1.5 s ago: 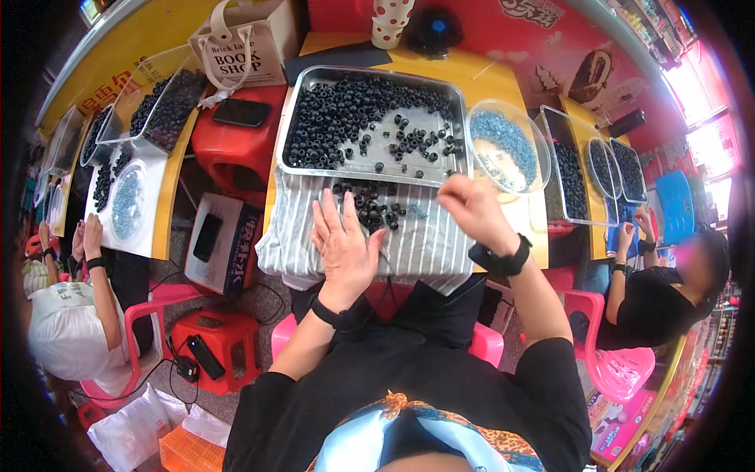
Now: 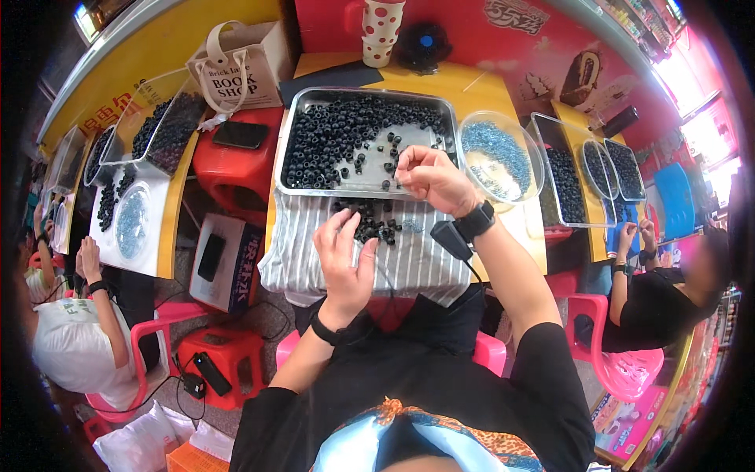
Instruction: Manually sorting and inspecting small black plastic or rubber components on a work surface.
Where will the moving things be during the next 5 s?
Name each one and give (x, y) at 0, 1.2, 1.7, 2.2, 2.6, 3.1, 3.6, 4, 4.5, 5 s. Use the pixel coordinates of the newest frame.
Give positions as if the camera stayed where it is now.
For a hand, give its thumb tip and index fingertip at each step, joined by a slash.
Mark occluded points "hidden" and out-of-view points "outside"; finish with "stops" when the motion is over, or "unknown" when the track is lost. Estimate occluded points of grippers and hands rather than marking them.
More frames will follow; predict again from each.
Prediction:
black ring-shaped component: hidden hidden (375, 234) (400, 256) (404, 267) (406, 270) (367, 271) (359, 262) (403, 259) (404, 261)
left hand: (373, 239)/(358, 213) (385, 253)/(382, 248) (387, 248)/(390, 231) (399, 262)/(402, 253) (399, 272)/(403, 259) (400, 272)/(405, 262) (361, 273)/(368, 264) (351, 266)/(358, 256) (393, 260)/(402, 253) (396, 262)/(403, 252)
right hand: (403, 176)/(404, 168) (476, 240)/(475, 237) (485, 224)/(485, 220) (428, 257)/(426, 250) (419, 269)/(414, 261) (412, 274)/(412, 264) (399, 261)/(398, 255) (378, 251)/(380, 247) (431, 257)/(433, 252) (419, 267)/(422, 262)

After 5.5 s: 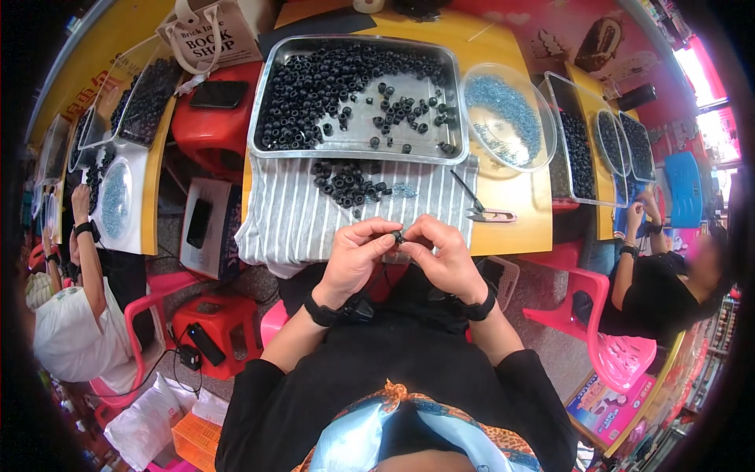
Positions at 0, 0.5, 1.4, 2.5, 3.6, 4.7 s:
black ring-shaped component: (398, 237) (397, 240) (393, 240) (395, 247) (526, 213) (484, 212)
left hand: (390, 238)/(399, 226) (390, 241)/(398, 230) (386, 242)/(396, 223) (388, 246)/(393, 209) (375, 244)/(380, 212) (381, 243)/(389, 216)
right hand: (406, 248)/(411, 243) (405, 248)/(410, 244) (396, 251)/(398, 237) (396, 255)/(387, 235) (520, 220)/(524, 205) (486, 222)/(481, 206)

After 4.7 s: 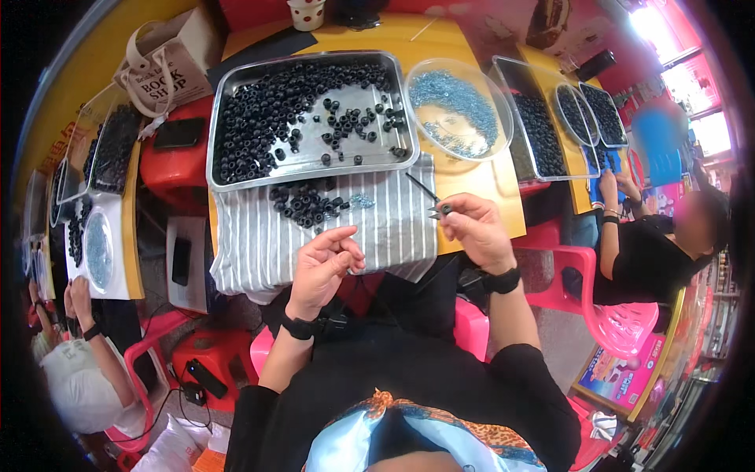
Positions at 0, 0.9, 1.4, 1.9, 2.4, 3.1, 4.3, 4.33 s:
black ring-shaped component: (446, 209) (396, 227) (479, 198) (535, 190) (569, 148) (550, 146) (563, 150) (564, 149)
left hand: (347, 256)/(351, 228) (348, 256)/(357, 254) (345, 256)/(351, 252) (343, 257)/(349, 255) (345, 254)/(351, 253) stops
right hand: (449, 218)/(442, 203) (396, 237)/(392, 222) (493, 203)/(474, 194) (544, 194)/(531, 186) (567, 150)/(569, 145) (552, 153)/(551, 143) (570, 151)/(560, 152) (571, 152)/(561, 151)

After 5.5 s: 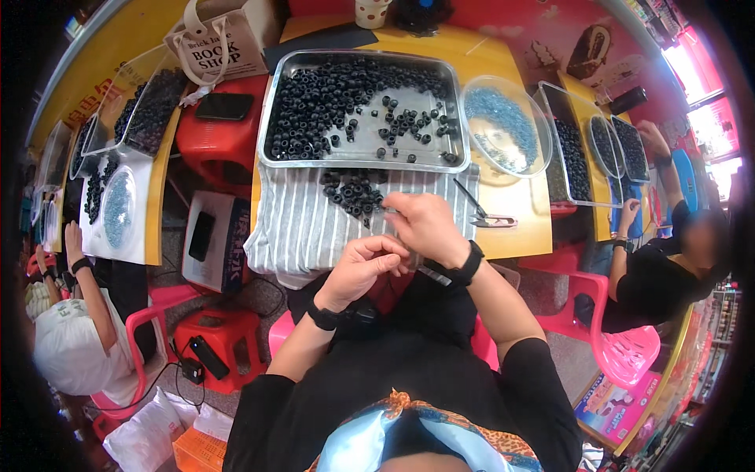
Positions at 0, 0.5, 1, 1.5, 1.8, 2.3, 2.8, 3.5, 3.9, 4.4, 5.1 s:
small bluish metal springs: hidden (415, 218) (396, 220) (402, 224) (394, 231) (395, 239) (400, 245) (402, 236) (402, 235) (413, 221) (394, 236)
left hand: (395, 258)/(404, 255) (378, 249)/(386, 246) (374, 236)/(380, 232) (383, 233)/(381, 225) (384, 235)/(386, 228) (386, 242)/(389, 236) (392, 244)/(396, 241) (394, 231)/(395, 235) (397, 237)/(402, 232) (378, 224)/(380, 215) (388, 235)/(389, 231)
right hand: (391, 214)/(393, 210) (416, 221)/(420, 216) (402, 222)/(405, 220) (408, 227)/(408, 223) (405, 232)/(403, 226) (406, 240)/(400, 235) (407, 248)/(406, 246) (408, 236)/(407, 233) (409, 237)/(407, 235) (423, 227)/(422, 223) (400, 237)/(399, 236)

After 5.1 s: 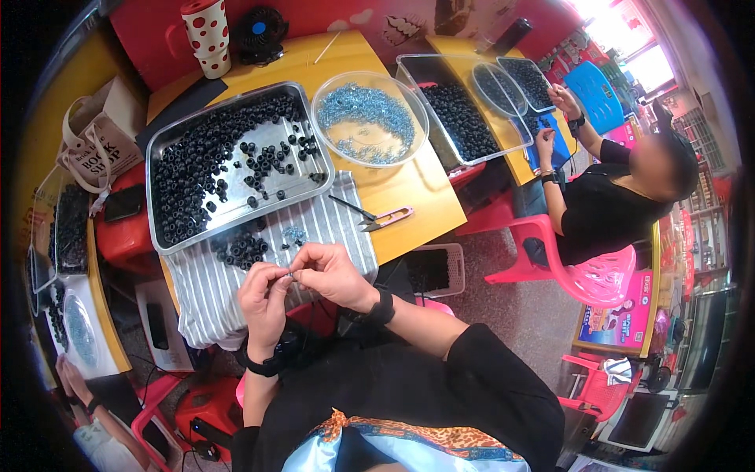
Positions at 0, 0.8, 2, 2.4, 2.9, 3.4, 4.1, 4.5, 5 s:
small bluish metal springs: (291, 275) hidden (302, 270) (308, 272) (310, 268) (307, 272) (307, 267) (302, 275) hidden
left hand: (285, 276)/(285, 273) (278, 269)/(282, 282) (297, 273)/(300, 274) (297, 266)/(304, 273) (307, 276)/(309, 271) (301, 273)/(301, 274) (298, 273)/(303, 268) (293, 276)/(297, 282) (266, 259)/(267, 244)
right hand: (297, 274)/(296, 273) (299, 294)/(299, 290) (308, 272)/(307, 269) (319, 275)/(315, 272) (316, 271)/(316, 269) (317, 275)/(313, 272) (318, 268)/(315, 267) (317, 276)/(311, 275) (340, 243)/(338, 244)

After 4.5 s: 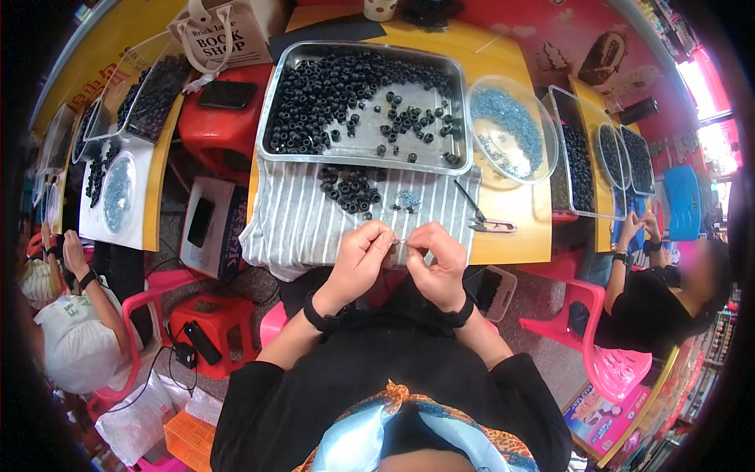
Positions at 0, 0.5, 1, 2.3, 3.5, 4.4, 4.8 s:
left hand: (390, 237)/(391, 244) (370, 210)/(379, 197) (371, 204)/(375, 195) (382, 252)/(390, 241) (372, 237)/(381, 227) (367, 238)/(374, 226) (372, 241)/(379, 229)
right hand: (414, 248)/(412, 245) (442, 228)/(442, 227) (440, 232)/(441, 228) (393, 258)/(394, 253) (406, 227)/(404, 222) (386, 243)/(386, 239) (393, 247)/(394, 241)

